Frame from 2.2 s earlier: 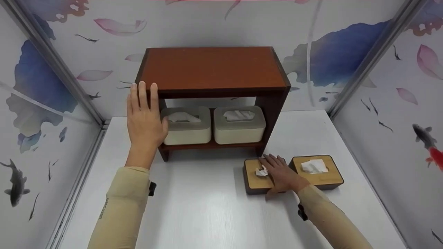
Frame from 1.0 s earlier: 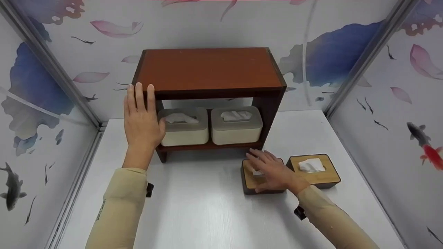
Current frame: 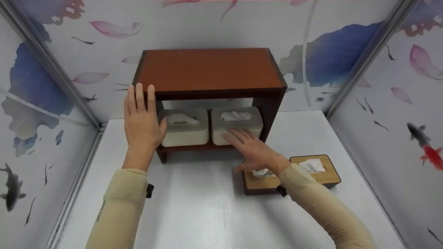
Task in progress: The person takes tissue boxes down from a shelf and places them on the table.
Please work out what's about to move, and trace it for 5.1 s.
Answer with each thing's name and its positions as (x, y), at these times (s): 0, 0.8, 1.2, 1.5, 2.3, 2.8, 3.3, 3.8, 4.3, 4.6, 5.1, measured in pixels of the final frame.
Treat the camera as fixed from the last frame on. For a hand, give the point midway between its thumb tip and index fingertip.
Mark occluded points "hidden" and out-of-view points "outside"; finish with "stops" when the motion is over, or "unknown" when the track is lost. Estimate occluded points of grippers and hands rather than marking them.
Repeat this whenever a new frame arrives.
cream tissue box: (237, 125) (237, 125) (237, 125) (237, 125) (237, 125) (237, 125) (236, 125) (236, 126) (235, 128) (236, 130) (238, 135)
right hand: (232, 154) (229, 131) (224, 127) unknown

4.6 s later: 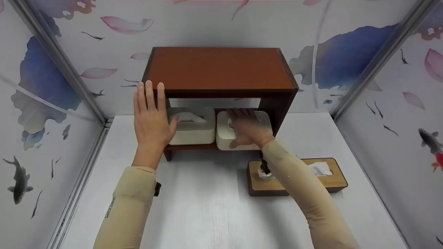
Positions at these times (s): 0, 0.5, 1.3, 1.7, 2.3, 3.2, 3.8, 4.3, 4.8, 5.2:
cream tissue box: (244, 130) (246, 136) (245, 148) (240, 156) (229, 168) (220, 173) stops
right hand: (231, 129) (233, 134) (233, 146) (227, 154) (217, 166) (209, 171) stops

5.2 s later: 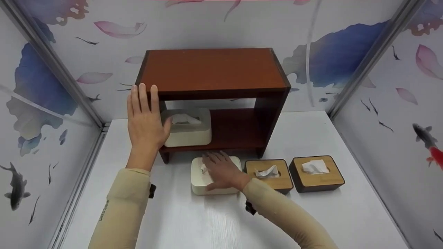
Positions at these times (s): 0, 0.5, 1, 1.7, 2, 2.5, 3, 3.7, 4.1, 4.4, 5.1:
left hand: (167, 103) (165, 103) (165, 102) (191, 130) (196, 131) (204, 127) (209, 123) stops
right hand: (208, 173) (233, 154) (269, 142) (295, 100) (292, 88) (278, 92) stops

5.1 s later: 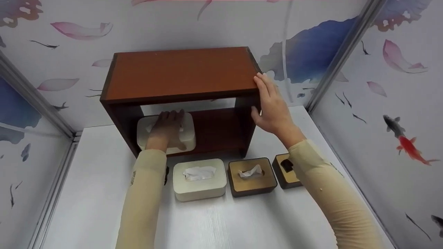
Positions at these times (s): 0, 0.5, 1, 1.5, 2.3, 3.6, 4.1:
cream tissue box: (166, 133) (166, 138) (168, 145) (167, 155) (151, 170) (133, 188) (137, 191)
left hand: (190, 130) (191, 133) (192, 141) (192, 151) (178, 166) (157, 183) (160, 184)

